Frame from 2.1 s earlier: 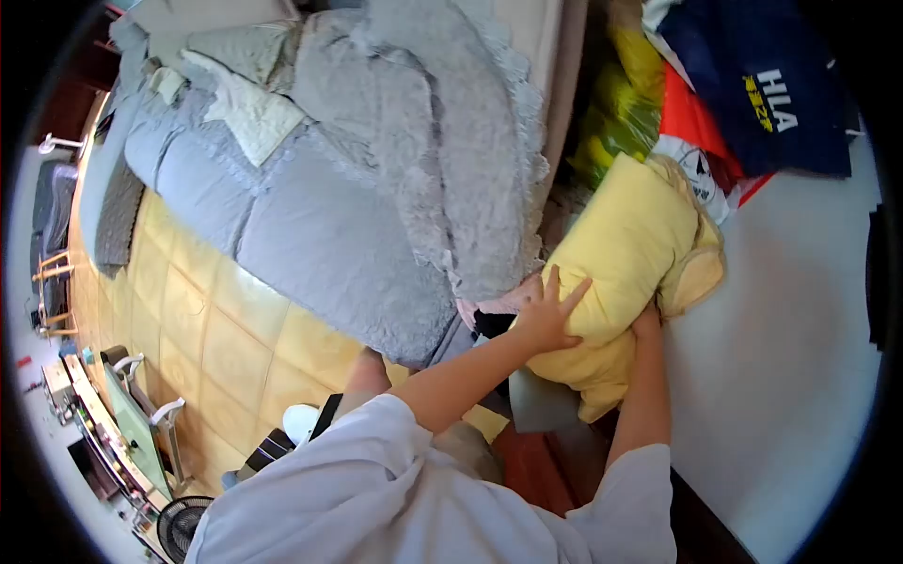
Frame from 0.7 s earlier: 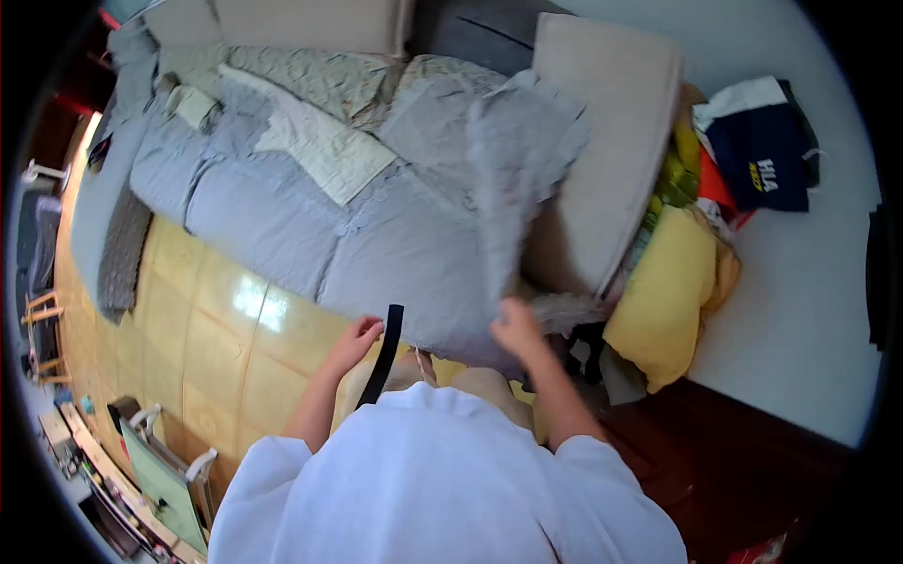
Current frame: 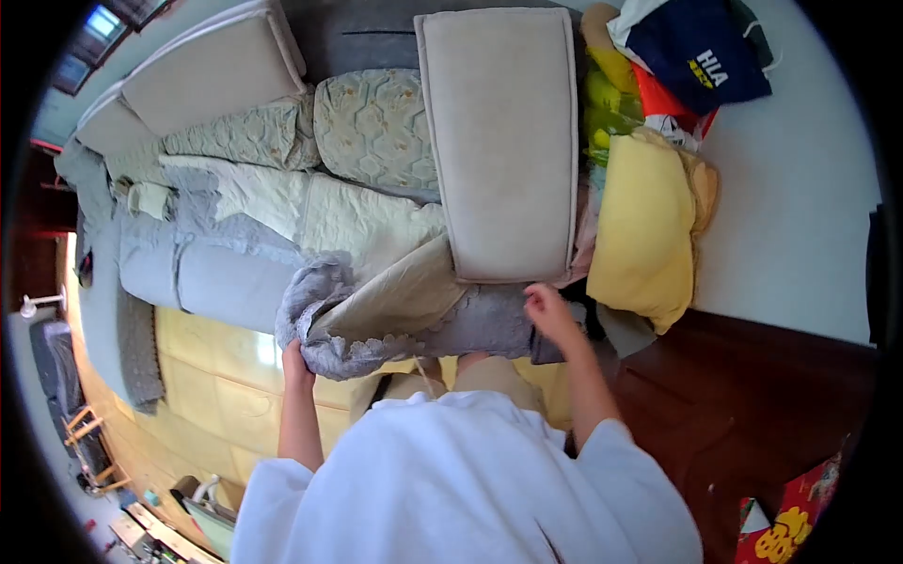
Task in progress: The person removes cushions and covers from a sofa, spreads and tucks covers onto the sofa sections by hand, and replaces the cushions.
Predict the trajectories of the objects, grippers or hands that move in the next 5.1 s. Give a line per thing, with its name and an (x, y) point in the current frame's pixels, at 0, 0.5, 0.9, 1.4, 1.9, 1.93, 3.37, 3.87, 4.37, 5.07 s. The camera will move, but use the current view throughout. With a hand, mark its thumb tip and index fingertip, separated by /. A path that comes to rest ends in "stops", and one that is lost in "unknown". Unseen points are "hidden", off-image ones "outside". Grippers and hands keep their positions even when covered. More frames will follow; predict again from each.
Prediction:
gray plush lace-edged backrest cover: (374, 282) (380, 243) (380, 243) (380, 243) (380, 243) (380, 243) (380, 243) (380, 243) (380, 243) (374, 255)
large beige back cushion: (501, 145) (499, 144) (488, 127) (507, 80) (441, 38) (434, 41) hidden (456, 96) (447, 83) (447, 52)
left hand: (300, 334)/(310, 326) (327, 383)/(335, 377) (311, 322)/(321, 321) (353, 214)/(364, 219) (406, 223)/(418, 229) (406, 225)/(418, 231) unknown
right hand: (527, 306)/(528, 293) (561, 202)/(569, 188) (538, 214)/(546, 202) (588, 135)/(586, 120) outside outside unknown

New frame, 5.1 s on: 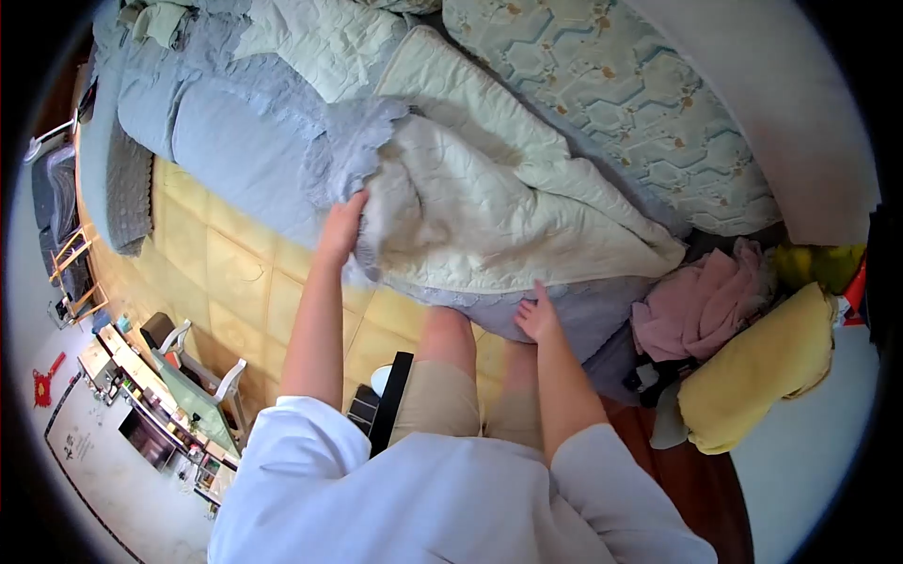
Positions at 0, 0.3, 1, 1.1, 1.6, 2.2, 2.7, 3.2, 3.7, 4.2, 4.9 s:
gray plush lace-edged backrest cover: (473, 197) (480, 176) (541, 233) (547, 246) (622, 254) (624, 305) (612, 346) (638, 337) (734, 182) (716, 49) (716, 46)
left hand: (365, 194)/(372, 205) (538, 269)/(517, 221) (592, 370)/(566, 333) (599, 380)/(582, 353) outside/(724, 551) outside outside (460, 431)/(477, 405) unknown
right hand: (537, 282)/(530, 291) (571, 241)/(556, 236) (724, 442)/(714, 413) (763, 444)/(760, 416) unknown

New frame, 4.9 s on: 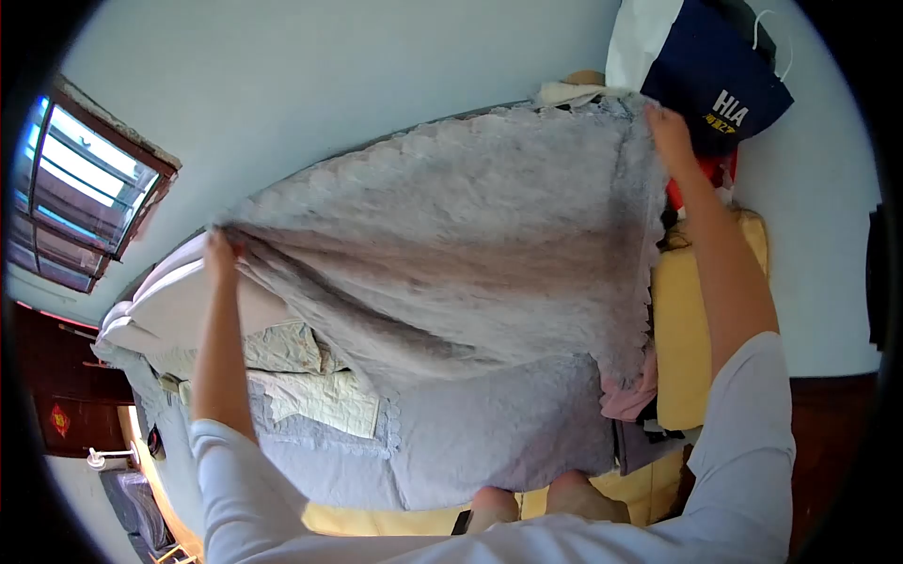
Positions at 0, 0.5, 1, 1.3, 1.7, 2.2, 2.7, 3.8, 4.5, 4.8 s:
gray plush lace-edged backrest cover: (459, 247) (458, 238) (447, 240) (437, 235) (401, 251) (356, 274) (360, 283) (443, 298) (526, 369) (526, 369)
left hand: (218, 226)/(225, 233) (250, 231)/(247, 221) (244, 237)/(242, 230) (231, 234)/(240, 239) (237, 230)/(250, 241) (216, 282)/(220, 277) (264, 299)/(260, 292) (327, 385)/(313, 386) (519, 464)/(498, 458) (601, 467)/(592, 465)
right hand: (648, 105)/(651, 114) (637, 117)/(641, 123) (619, 83)/(621, 77) (612, 61)/(608, 54) (462, 145)/(465, 131) (476, 130)/(471, 118) (475, 130)/(471, 116) (490, 117)/(495, 100) (533, 402)/(530, 388) (592, 390)/(597, 372)

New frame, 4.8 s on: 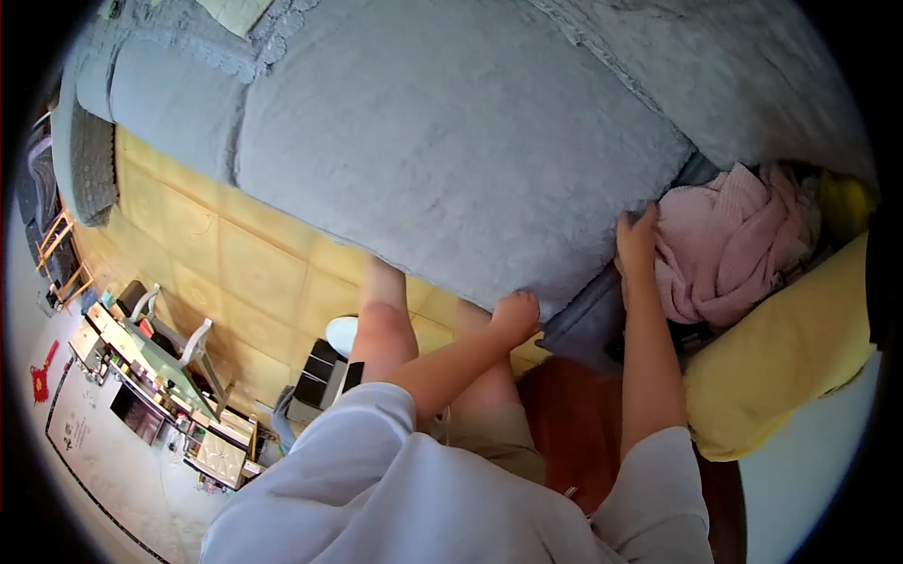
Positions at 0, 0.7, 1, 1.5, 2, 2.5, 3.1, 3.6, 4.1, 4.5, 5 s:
gray sofa seat cover: (451, 162) (457, 150) (457, 146) (455, 159) (456, 158) (477, 149) (465, 139) (453, 123) stops
left hand: (538, 322)/(529, 306) (545, 323)/(538, 321) (559, 324)/(557, 322) (575, 320)/(575, 302) (588, 302)/(585, 302) (406, 117)/(381, 82) (357, 141)/(364, 113) (234, 298)/(237, 297) (155, 314)/(165, 311) (113, 297)/(123, 297) (60, 223)/(71, 221)
right hand: (627, 215)/(651, 202) (648, 206)/(649, 207) (647, 210)/(646, 214) (663, 151)/(678, 148) (685, 152)/(686, 146) (677, 151)/(695, 141) (508, 197)/(519, 149) (381, 335)/(388, 318) (466, 362)/(472, 356) (263, 317)/(274, 315) (189, 308)/(207, 300)

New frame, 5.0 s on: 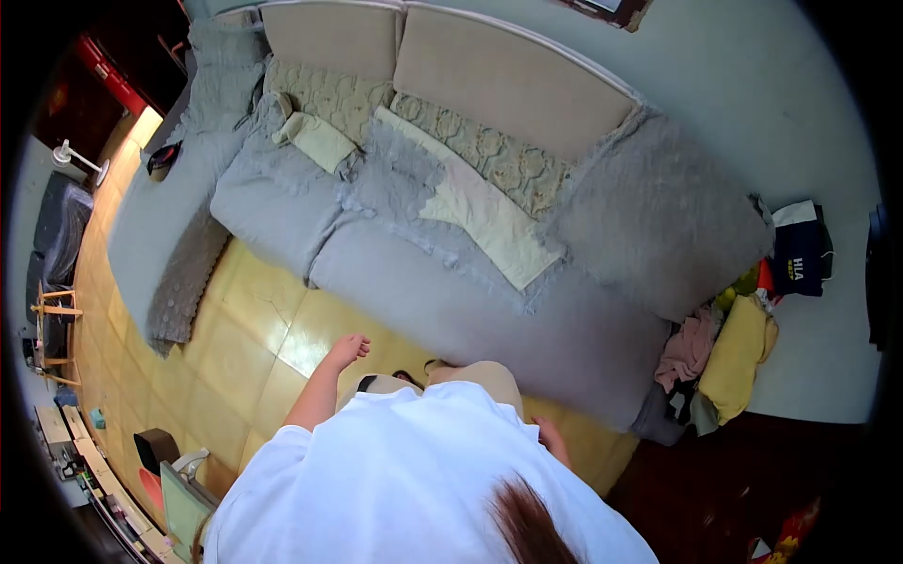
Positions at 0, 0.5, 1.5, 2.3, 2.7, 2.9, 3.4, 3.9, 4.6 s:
left hand: (361, 336)/(369, 343) (350, 229)/(362, 241) (445, 103)/(455, 103) (439, 112)/(449, 115) (443, 111)/(452, 114) (445, 112)/(453, 115) (436, 108)/(443, 112) (438, 112)/(445, 116) (413, 159)/(407, 170)
right hand: (533, 416)/(530, 417) (600, 291)/(594, 292) (567, 66)/(580, 58) (544, 41)/(546, 43) (568, 54)/(568, 67) (564, 47)/(564, 61) (566, 54)/(567, 67) (565, 57)/(565, 70) (548, 162)/(549, 160)

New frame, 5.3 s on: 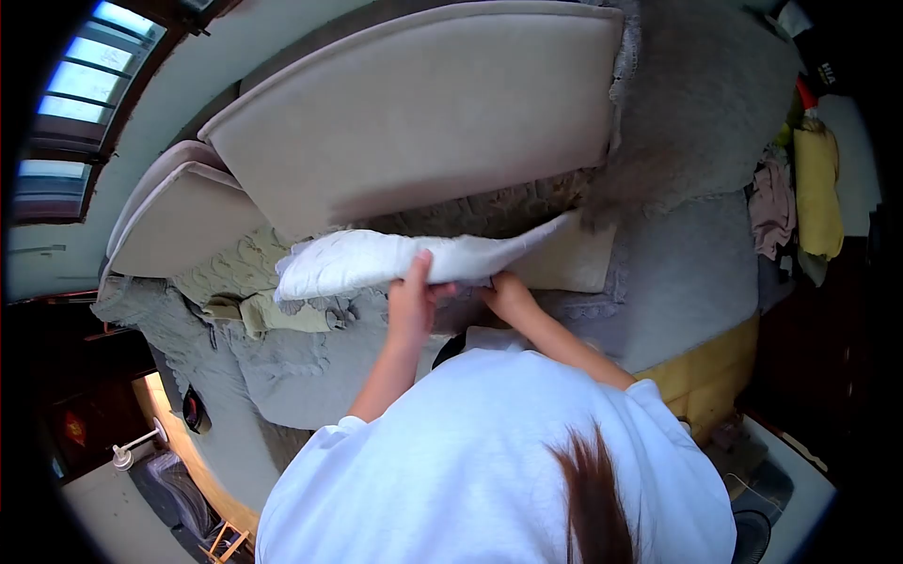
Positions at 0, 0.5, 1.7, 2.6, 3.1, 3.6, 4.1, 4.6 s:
gray plush lace-edged backrest cover: (437, 265) (555, 281) (458, 362) (424, 258) (397, 104) (416, 100) (412, 84) (438, 91)
left hand: (423, 254)/(434, 252) (540, 290)/(550, 255) (169, 371)/(162, 311) (180, 274)/(185, 251) (218, 102)/(202, 118) (204, 156)/(197, 156) (192, 99)/(184, 107) (244, 79)/(243, 82)
right hand: (477, 293)/(481, 273) (594, 305)/(593, 250) (627, 265)/(628, 235) (701, 230)/(683, 217) outside outside/(660, 1) outside outside

